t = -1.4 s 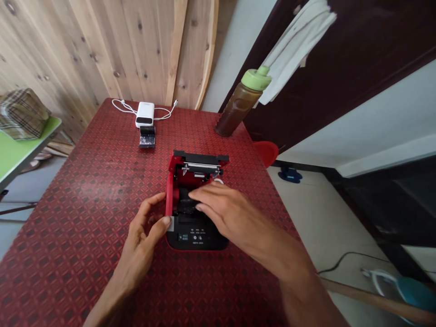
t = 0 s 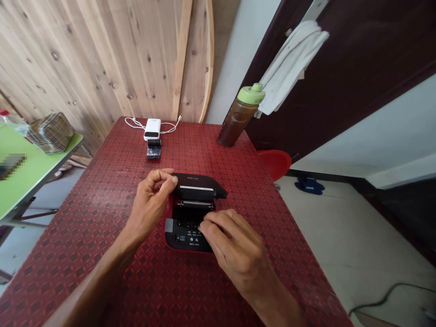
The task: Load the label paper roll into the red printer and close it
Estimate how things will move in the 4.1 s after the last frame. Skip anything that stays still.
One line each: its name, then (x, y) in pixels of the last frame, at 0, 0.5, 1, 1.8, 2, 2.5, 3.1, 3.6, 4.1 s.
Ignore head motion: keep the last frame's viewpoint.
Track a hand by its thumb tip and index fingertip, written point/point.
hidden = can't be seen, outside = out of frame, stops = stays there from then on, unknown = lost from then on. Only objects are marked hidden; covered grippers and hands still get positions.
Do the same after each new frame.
black paper roll with white end: (192, 204) (192, 204) (192, 204) (192, 204) (192, 204) (192, 204) (185, 203) (196, 203) (208, 204)
left hand: (175, 176)/(174, 185) (178, 202)/(173, 186) (179, 202)/(174, 185) (173, 216)/(171, 195) (173, 216)/(170, 194) (171, 216)/(169, 195) (171, 218)/(169, 197) stops
right hand: (207, 223)/(198, 231) (206, 224)/(198, 227) (200, 228)/(198, 212) (215, 246)/(224, 225) (215, 246)/(224, 225) (225, 229)/(224, 212) (190, 200)/(189, 211) (175, 209)/(178, 196) (203, 209)/(203, 206)

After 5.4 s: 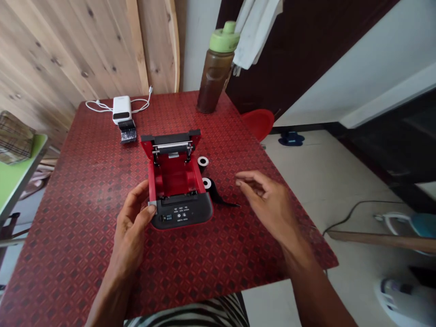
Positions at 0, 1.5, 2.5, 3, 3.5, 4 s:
black paper roll with white end: (203, 163) (185, 180) (172, 179) stops
left hand: (153, 200)/(150, 182) (154, 201)/(151, 181) (154, 201)/(151, 180) (143, 184)/(140, 166) (154, 172)/(148, 165) (159, 188)/(153, 170)
right hand: (235, 181)/(231, 177) (186, 190)/(180, 180) (179, 177)/(170, 182) (183, 191)/(176, 203) (195, 204)/(181, 203) (188, 205)/(185, 185)

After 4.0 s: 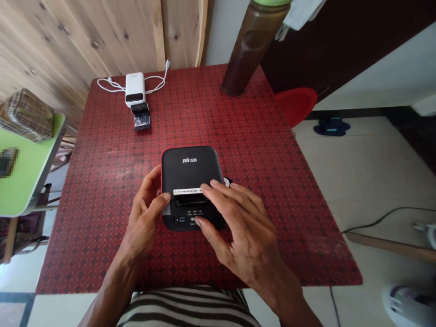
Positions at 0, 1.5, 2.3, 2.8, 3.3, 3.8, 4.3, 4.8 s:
black paper roll with white end: (228, 183) (228, 183) (228, 183) (228, 183) (228, 183) (228, 183) (228, 183) (248, 185)
black paper roll with white end: (186, 182) (186, 182) (186, 182) (183, 179) (214, 173) (226, 159) (222, 161) (222, 161)
left hand: (171, 189)/(166, 167) (169, 198)/(163, 172) (166, 201)/(162, 175) stops
right hand: (202, 212)/(200, 193) (221, 229)/(238, 207) (199, 175)/(190, 179) (186, 175)/(180, 177) (213, 172)/(212, 166) (218, 161)/(227, 157) (233, 178)/(227, 171) (243, 193)/(241, 178)

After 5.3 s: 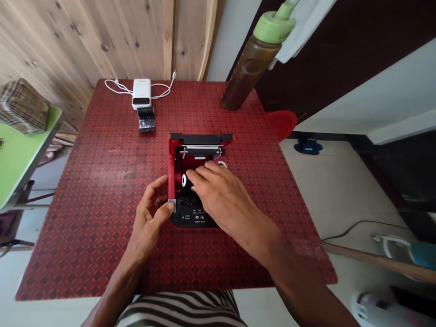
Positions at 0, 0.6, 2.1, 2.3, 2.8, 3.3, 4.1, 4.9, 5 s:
black paper roll with white end: (190, 181) (187, 181) hidden hidden hidden hidden (198, 181) (202, 182) (219, 181)
left hand: (174, 199)/(169, 177) (174, 199)/(170, 177) (178, 188)/(174, 167) (177, 188)/(173, 166) (174, 201)/(170, 177) (176, 197)/(171, 175) (165, 191)/(169, 176) stops
right hand: (195, 182)/(188, 184) (193, 180)/(183, 185) (208, 205)/(202, 205) (208, 205)/(202, 204) (209, 227)/(225, 199) (210, 224)/(223, 201) (215, 179)/(202, 175) (204, 181)/(198, 182) (219, 183)/(216, 177)

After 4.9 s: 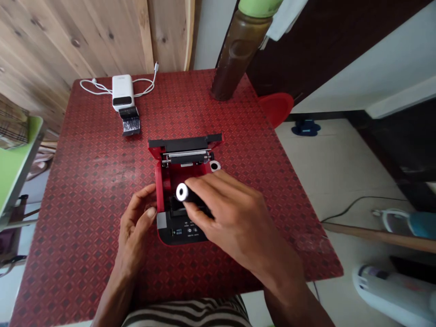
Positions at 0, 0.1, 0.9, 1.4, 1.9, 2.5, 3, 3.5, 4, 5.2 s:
black paper roll with white end: (190, 193) (208, 192) (227, 209) stops
black paper roll with white end: (215, 167) (215, 167) (215, 167) (216, 167) (280, 169) (192, 193) (180, 185) (178, 184) (183, 188) (183, 188)
left hand: (155, 205)/(157, 185) (155, 204)/(157, 185) (154, 204)/(156, 187) (154, 205)/(156, 186) (154, 205)/(157, 186) (153, 208)/(157, 189) (153, 207)/(157, 189) (154, 207)/(157, 189) (152, 206)/(157, 190) (162, 181)/(154, 156)
right hand: (192, 192)/(186, 193) (209, 193)/(204, 187) (223, 215)/(217, 197) (212, 174)/(212, 163) (261, 181)/(261, 164) (195, 200)/(188, 192) (189, 185)/(180, 181) (185, 180)/(181, 182) (192, 201)/(189, 209) (210, 215)/(192, 214)

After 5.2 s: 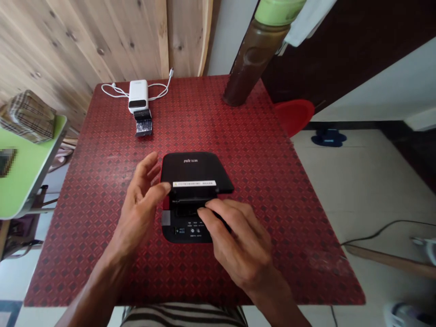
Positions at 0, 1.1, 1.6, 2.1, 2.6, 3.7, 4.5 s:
black paper roll with white end: (189, 188) (189, 188) (189, 188) (189, 188) hidden (224, 173) (223, 174)
left hand: (169, 179)/(163, 155) (166, 213)/(163, 186) (169, 208)/(164, 183) (166, 212)/(164, 185) stops
right hand: (214, 217)/(196, 214) (228, 235)/(236, 213) (223, 236)/(236, 213) (230, 211)/(222, 197) (186, 185)/(179, 187) (219, 177)/(220, 172) (229, 217)/(224, 207)

